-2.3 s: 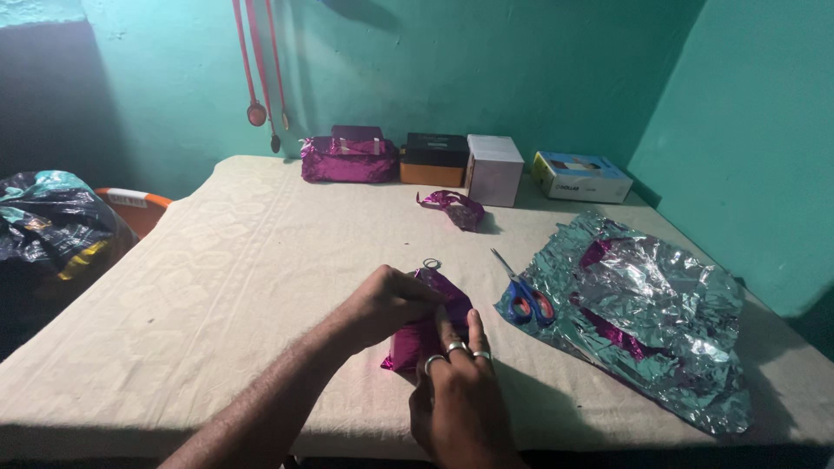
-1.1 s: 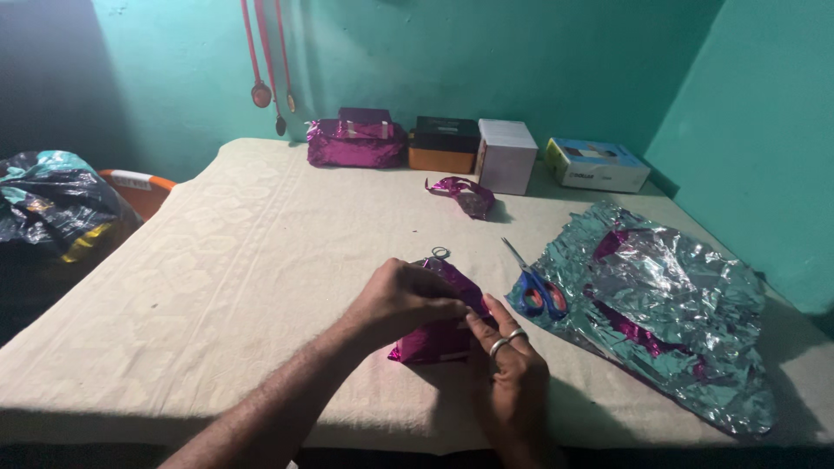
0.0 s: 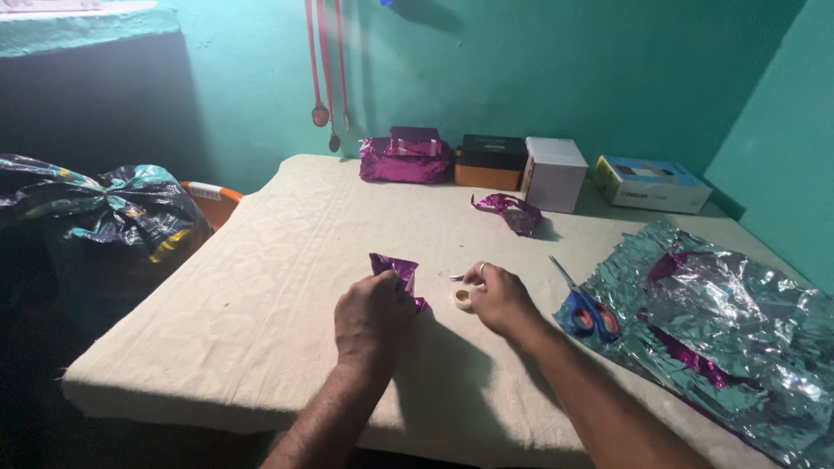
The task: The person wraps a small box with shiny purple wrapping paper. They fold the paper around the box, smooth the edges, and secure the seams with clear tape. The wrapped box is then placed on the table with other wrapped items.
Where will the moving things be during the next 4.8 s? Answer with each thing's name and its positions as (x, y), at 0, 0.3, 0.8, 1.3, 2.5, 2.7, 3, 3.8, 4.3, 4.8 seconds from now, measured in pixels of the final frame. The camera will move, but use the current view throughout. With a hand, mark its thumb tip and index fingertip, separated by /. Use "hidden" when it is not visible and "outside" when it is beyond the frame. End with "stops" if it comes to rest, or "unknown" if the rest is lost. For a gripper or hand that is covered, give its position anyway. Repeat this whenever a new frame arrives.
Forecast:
small box wrapped in purple foil: (399, 293) (395, 309) (396, 317) (394, 314) (396, 321) (398, 321) (402, 321) (401, 316) (401, 318) (403, 325)
small roll of tape: (464, 298) (463, 298) (430, 255) (409, 260) (418, 269) (417, 270) (417, 273) (429, 262) (414, 270) (425, 282)
left hand: (405, 291)/(399, 290) (405, 292)/(404, 301) (400, 324)/(394, 304) (401, 317)/(393, 304) (400, 284)/(397, 294) (401, 292)/(397, 297) (393, 285)/(397, 292) (398, 285)/(396, 295) (399, 292)/(397, 294) (402, 286)/(408, 292)
right hand: (478, 286)/(471, 278) (462, 301)/(470, 288) (427, 247)/(431, 245) (400, 257)/(411, 253) (411, 259)/(411, 264) (411, 261)/(411, 265) (412, 263)/(412, 266) (413, 253)/(416, 258) (408, 269)/(409, 267) (414, 271)/(409, 278)

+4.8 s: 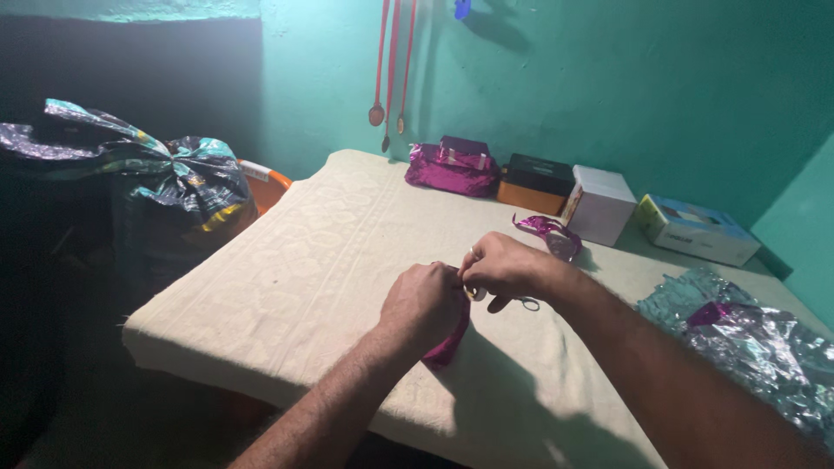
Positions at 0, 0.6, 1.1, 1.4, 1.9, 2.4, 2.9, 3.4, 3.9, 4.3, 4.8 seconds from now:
small box wrapped in purple foil: (451, 328) (446, 327) (447, 326) (449, 325) (451, 328) (457, 328) (451, 322) (459, 299) (468, 310) (466, 307) (474, 324)
small roll of tape: (476, 290) (469, 318) (476, 336) (476, 337) (475, 341) (475, 347) (465, 364) (502, 355) (517, 347) (505, 346) (527, 364)
left hand: (456, 290)/(460, 297) (455, 292)/(448, 294) (465, 278)/(446, 280) (457, 280)/(444, 279) (455, 288)/(448, 285) (463, 289)/(457, 283) (455, 287)/(452, 284) (492, 317)/(437, 236) (485, 319)/(423, 243) (486, 322)/(430, 244) (471, 335)/(437, 245)
right hand: (467, 277)/(459, 284) (471, 322)/(461, 320) (473, 334)/(462, 302) (474, 336)/(483, 302) (469, 293)/(465, 310) (479, 302)/(458, 310) (470, 324)/(450, 327) (495, 330)/(494, 330) (536, 336)/(537, 339) (524, 350)/(558, 334) (497, 292)/(488, 279)

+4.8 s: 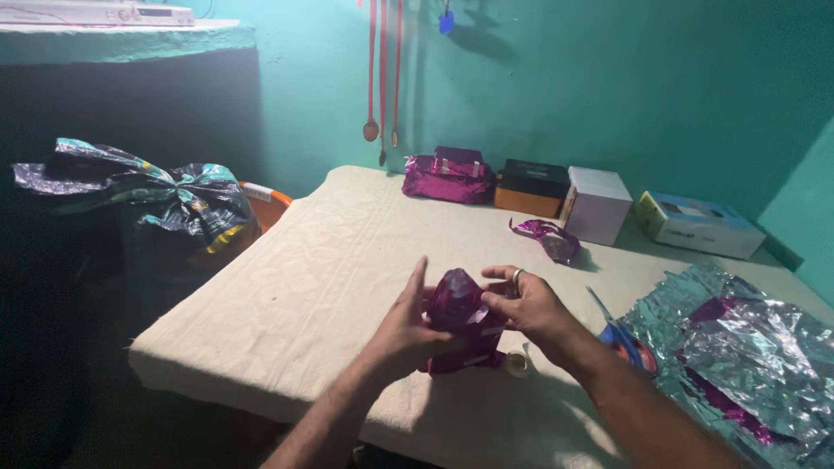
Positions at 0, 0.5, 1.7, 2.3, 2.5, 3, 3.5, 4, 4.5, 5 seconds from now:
small roll of tape: (516, 363) (516, 363) (516, 363) (514, 362) (515, 362) (497, 294) (471, 304) (474, 309) (485, 311) (492, 316)
left hand: (458, 338)/(422, 253) (432, 308)/(425, 298) (442, 306)/(423, 290) (440, 308)/(421, 294) (440, 309)/(422, 295) (443, 309)/(422, 305) (442, 307)/(426, 316) (439, 302)/(427, 313) (443, 306)/(421, 308) (441, 311)/(423, 309)
right hand: (484, 294)/(476, 282) (473, 304)/(474, 291) (506, 282)/(504, 274) (510, 357)/(534, 343) (507, 362)/(525, 350) (500, 290)/(500, 281) (462, 308)/(453, 301) (471, 324)/(446, 311) (475, 325)/(450, 315) (491, 321)/(462, 322)

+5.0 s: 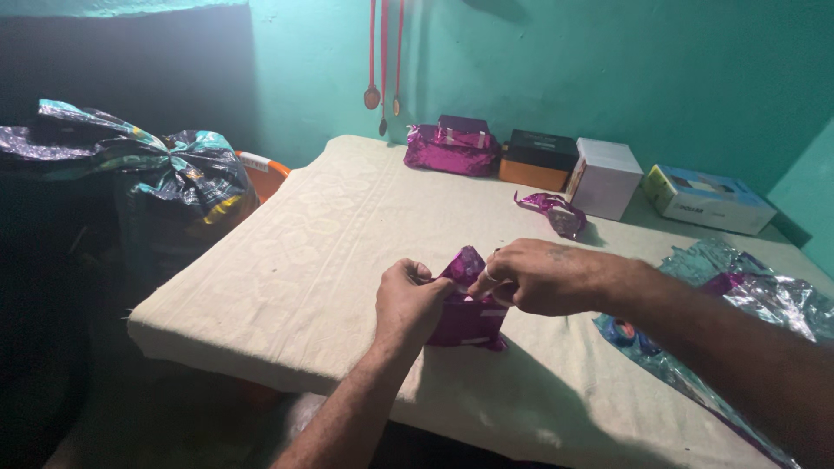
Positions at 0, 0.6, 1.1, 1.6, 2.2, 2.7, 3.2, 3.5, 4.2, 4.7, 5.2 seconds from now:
small roll of tape: (502, 290) (500, 290) (500, 289) (506, 286) (567, 355) hidden hidden hidden hidden hidden hidden
left hand: (447, 285)/(428, 283) (469, 285)/(435, 264) (483, 298)/(456, 278) (481, 295)/(455, 273) (468, 289)/(463, 280) (460, 278)/(465, 276) (466, 288)/(474, 277) (468, 317)/(474, 285) (469, 311)/(476, 302) (490, 297)/(479, 271) (484, 295)/(488, 249)
right hand: (500, 296)/(470, 296) (503, 299)/(486, 298) (500, 305)/(489, 299) (521, 318)/(522, 316) (521, 281)/(508, 269) (491, 282)/(485, 279) (500, 289)/(491, 282) (497, 290)/(488, 284) (502, 333)/(492, 315) (504, 329)/(498, 322) (549, 309)/(550, 288)

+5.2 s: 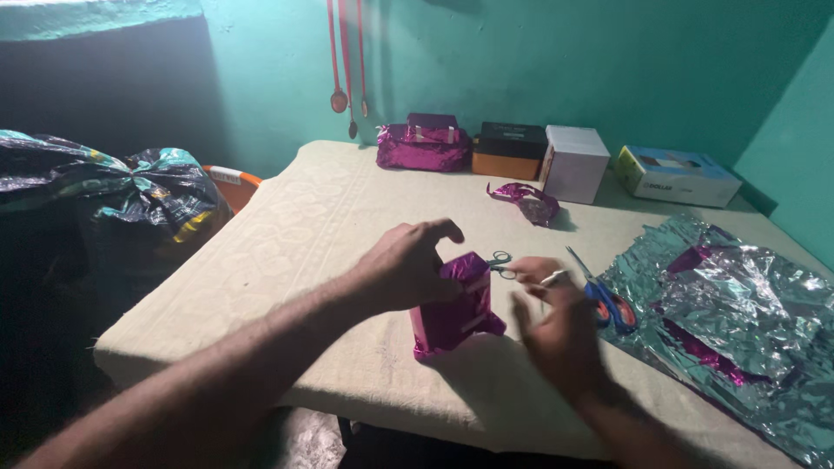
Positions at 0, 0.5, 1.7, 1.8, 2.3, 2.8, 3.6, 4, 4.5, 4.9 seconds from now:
small box wrapped in purple foil: (453, 306) (456, 308) (462, 301) (463, 301) (463, 297) (458, 305) (465, 282) (473, 287) (470, 291) (468, 293)
small roll of tape: hidden (548, 338) (473, 289) (474, 290) (476, 295) (498, 327) hidden hidden (513, 325) (508, 325)
left hand: (452, 289)/(455, 242) (461, 285)/(447, 273) (474, 294)/(450, 280) (473, 295)/(453, 278) (469, 298)/(462, 296) (468, 301)/(470, 300) (465, 295)/(465, 290) (475, 288)/(468, 292) (477, 285)/(463, 283) (463, 295)/(455, 274)
right hand: (519, 296)/(519, 275) (537, 337)/(547, 329) (465, 291)/(485, 287) (465, 291)/(486, 289) (470, 298)/(487, 293) (474, 312)/(478, 328) (461, 303)/(466, 309) (478, 320)/(485, 328) (499, 320)/(497, 316) (501, 322)/(499, 312)

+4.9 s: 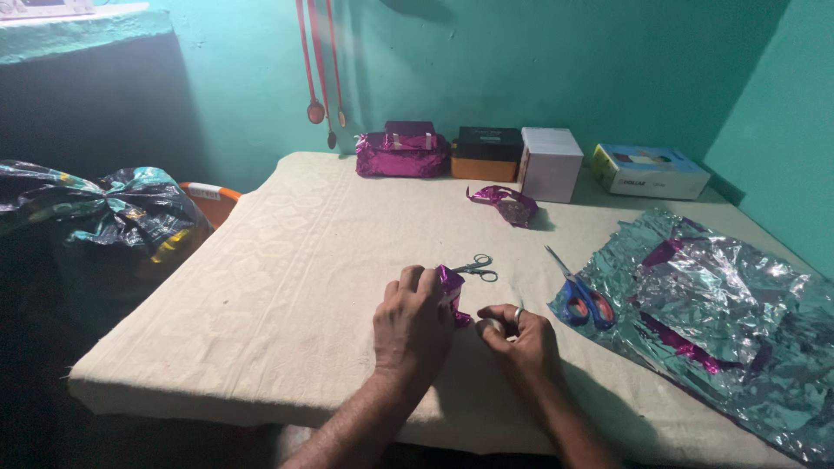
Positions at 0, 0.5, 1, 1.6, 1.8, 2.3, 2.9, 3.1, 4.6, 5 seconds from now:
small roll of tape: (490, 328) (472, 326) (491, 337) (496, 345) (496, 345) hidden hidden hidden hidden hidden
left hand: (444, 302)/(435, 281) (431, 301)/(432, 283) (427, 318)/(401, 269) (426, 319)/(390, 280) (434, 317)/(405, 256) (427, 292)/(405, 251) (434, 306)/(424, 268) (432, 301)/(423, 261) (435, 299)/(429, 272) (436, 299)/(431, 273)
right hand: (484, 326)/(481, 316) (471, 333)/(481, 311) (494, 335)/(494, 320) (467, 308)/(491, 244) (476, 314)/(475, 238) (456, 298)/(473, 245) (480, 299)/(474, 259) (480, 301)/(477, 261) (491, 295)/(481, 286) (487, 296)/(476, 277)

